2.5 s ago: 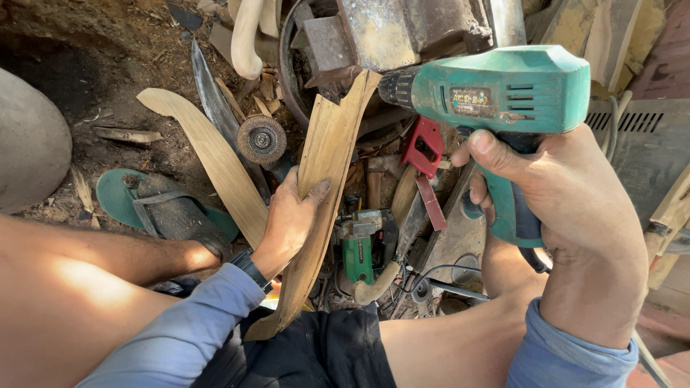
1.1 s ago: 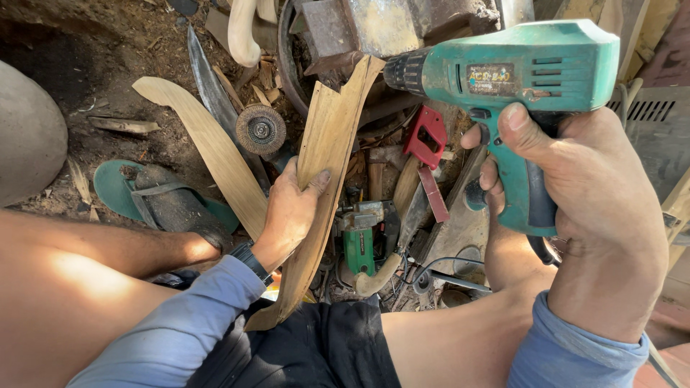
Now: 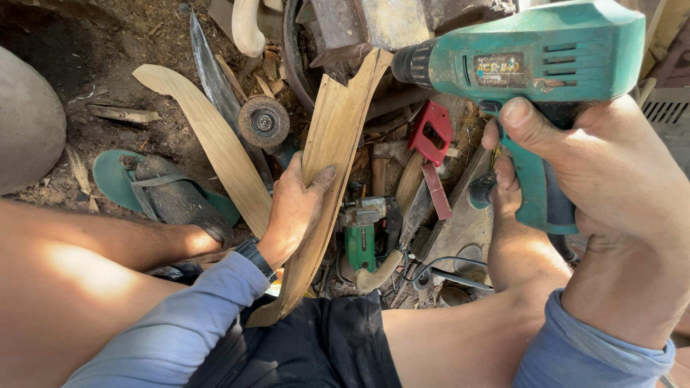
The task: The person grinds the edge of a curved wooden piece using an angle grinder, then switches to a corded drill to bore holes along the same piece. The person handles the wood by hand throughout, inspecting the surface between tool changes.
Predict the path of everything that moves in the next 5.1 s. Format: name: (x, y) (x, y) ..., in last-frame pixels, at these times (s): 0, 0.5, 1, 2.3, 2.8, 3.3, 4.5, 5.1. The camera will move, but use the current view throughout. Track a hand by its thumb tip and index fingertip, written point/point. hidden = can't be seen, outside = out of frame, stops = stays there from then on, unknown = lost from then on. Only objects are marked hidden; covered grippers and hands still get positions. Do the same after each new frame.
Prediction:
teal corded drill: (536, 73) (524, 69) (496, 75) (512, 129) (508, 119) (510, 125) (504, 122) (485, 115)
curved wooden piece with notched end: (325, 181) (323, 180) (321, 183) (331, 172) (330, 167) (334, 169) (334, 166) (334, 162)
left hand: (333, 168)/(319, 158) (332, 169)/(319, 159) (331, 168)/(318, 156) (349, 106)/(344, 85) (353, 107)/(346, 83) (356, 110)/(344, 87) stops
right hand: (500, 107)/(489, 95) (487, 106)/(478, 88) (464, 109)/(460, 94) (496, 159)/(482, 125) (493, 149)/(480, 119) (490, 154)/(479, 123) (478, 156)/(468, 132) (460, 146)/(460, 125)

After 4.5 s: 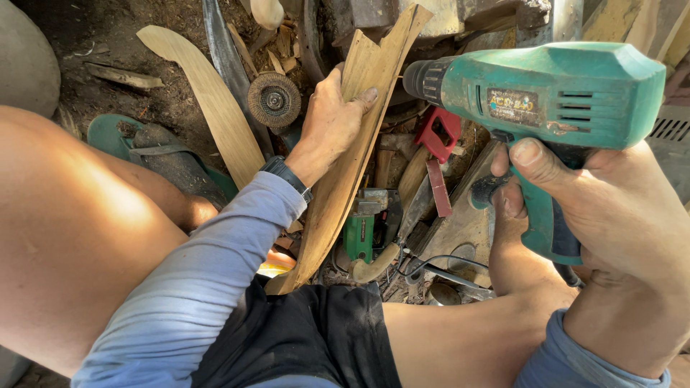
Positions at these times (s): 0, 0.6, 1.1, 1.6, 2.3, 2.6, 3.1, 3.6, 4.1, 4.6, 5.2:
teal corded drill: (544, 110) (525, 102) (617, 101) (586, 104) (556, 122) (595, 120) (551, 121) (530, 127) (527, 127) (524, 120) (526, 113)
curved wooden piece with notched end: (347, 151) (347, 147) (350, 168) (347, 132) (345, 126) (331, 127) (346, 121) (349, 120) stops
left hand: (374, 92)/(359, 68) (373, 90)/(356, 69) (364, 77)/(356, 78) (361, 84)/(350, 68) (359, 66)/(358, 56) (334, 56)/(352, 81) (363, 74)/(354, 45) (368, 75)/(359, 48) (365, 75)/(358, 45) (369, 75)/(361, 51) (368, 69)/(360, 52)
right hand: (514, 145)/(502, 119) (496, 134)/(494, 111) (610, 140)/(571, 91) (573, 142)/(547, 100) (544, 156)/(529, 112) (585, 151)/(546, 108) (532, 157)/(510, 117) (514, 160)/(497, 119) (508, 157)/(499, 116) (514, 155)/(500, 122) (512, 149)/(498, 131)

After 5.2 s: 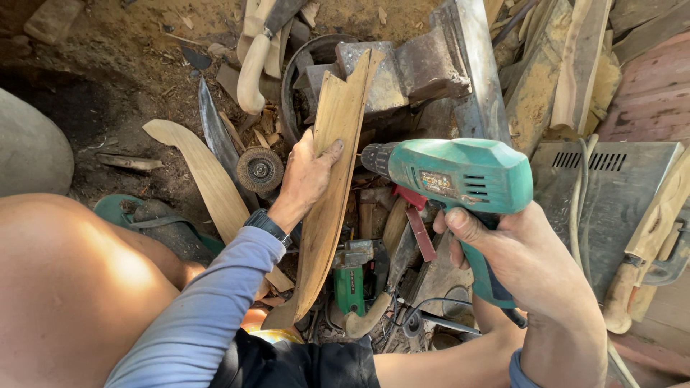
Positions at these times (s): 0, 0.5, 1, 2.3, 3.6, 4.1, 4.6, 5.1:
teal corded drill: (457, 185) (453, 185) (443, 184) (517, 171) (464, 192) stops
curved wooden piece with notched end: (330, 185) (329, 185) (331, 183) (331, 166) (334, 152) stops
left hand: (341, 142)/(334, 127) (342, 143)/(332, 131) (341, 143)/(331, 131) (342, 162)/(332, 145) (340, 135)/(318, 117) stops
right hand: (450, 214)/(441, 197) (444, 212)/(436, 187) (429, 211)/(426, 182) (515, 201)/(494, 164) (456, 218)/(444, 186) (455, 221)/(442, 186) stops

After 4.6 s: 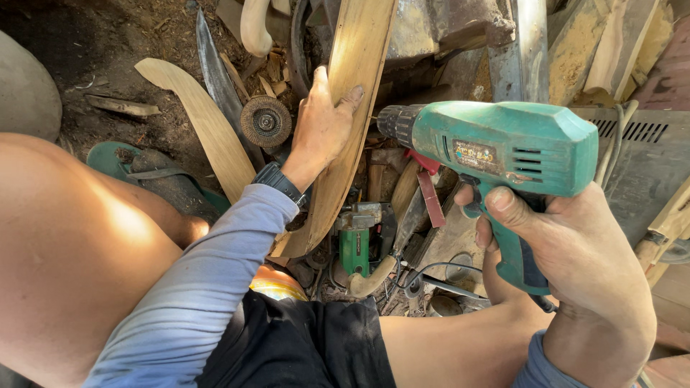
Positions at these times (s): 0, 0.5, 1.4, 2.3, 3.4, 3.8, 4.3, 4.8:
teal corded drill: (500, 158) (500, 158) (499, 158) (487, 150) (583, 150) (572, 134) (504, 151) (498, 148)
curved wooden piece with notched end: (350, 111) (350, 109) (352, 110) (349, 107) (347, 96) (352, 85) (357, 67) (355, 67)
left hand: (359, 87)/(337, 69) (358, 86)/(335, 66) (360, 88)/(336, 67) (355, 86)/(332, 64) (356, 80)/(320, 56) (355, 126)/(344, 109) (351, 75)/(343, 80) (350, 74)/(341, 85)
right hand: (488, 190)/(474, 152) (487, 189)/(473, 150) (481, 190)/(470, 159) (470, 186)/(463, 154) (567, 183)/(533, 124) (559, 165)/(536, 125) (493, 182)/(481, 140) (484, 178)/(473, 141)

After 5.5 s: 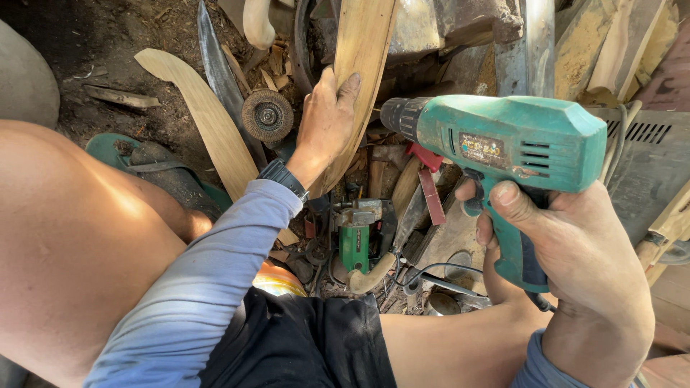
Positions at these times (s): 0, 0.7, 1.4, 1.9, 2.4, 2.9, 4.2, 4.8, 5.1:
teal corded drill: (507, 153) (502, 144) (500, 139) (479, 132) (545, 146) (567, 145) (517, 153) stops
curved wooden piece with notched end: (361, 69) (361, 67) (363, 65) (363, 63) (367, 66) (361, 51) (368, 58) stops
left hand: (356, 74)/(346, 82) (356, 74)/(344, 82) (358, 76)/(344, 86) (358, 74)/(344, 82) (357, 79)/(343, 83) (357, 106)/(348, 107) (369, 82)/(354, 92) stops
right hand: (489, 182)/(478, 140) (483, 174)/(469, 145) (482, 171)/(471, 152) (464, 168)/(456, 162) (528, 179)/(504, 137) (559, 181)/(532, 141) (501, 187)/(490, 140) (502, 188)/(484, 146) (499, 190)/(484, 149)

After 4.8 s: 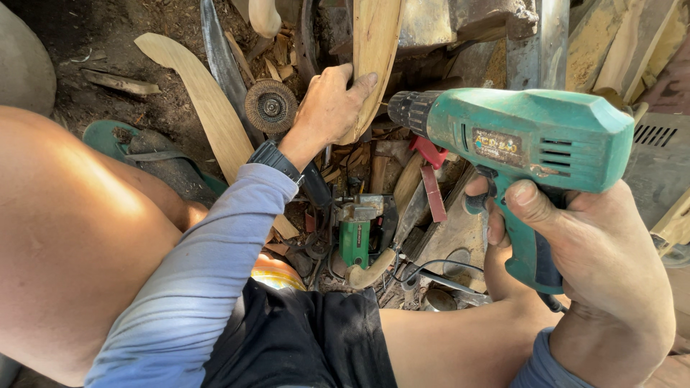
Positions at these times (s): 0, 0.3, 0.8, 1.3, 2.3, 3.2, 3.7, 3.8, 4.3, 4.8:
teal corded drill: (523, 147) (522, 149) (526, 144) (524, 146) (529, 129) (556, 135) (617, 105) (615, 105) (568, 128) (533, 132)
curved wooden piece with notched end: (375, 52) (376, 54) (375, 56) (376, 57) (378, 58) (383, 46) (357, 2) outside (368, 2) (376, 23)
left hand: (376, 72)/(362, 83) (376, 74)/(361, 84) (375, 73)/(362, 84) (375, 73)/(360, 87) (376, 73)/(359, 86) (379, 76)/(361, 86) (337, 120)/(352, 110) (326, 98)/(332, 86) (350, 100)/(344, 76) (357, 104)/(350, 78)
right hand: (509, 181)/(491, 139) (505, 183)/(491, 142) (509, 175)/(494, 136) (506, 180)/(494, 139) (506, 168)/(489, 142) (539, 176)/(523, 128) (608, 148)/(578, 92) (605, 156)/(577, 97) (556, 167)/(537, 123) (522, 167)/(505, 125)

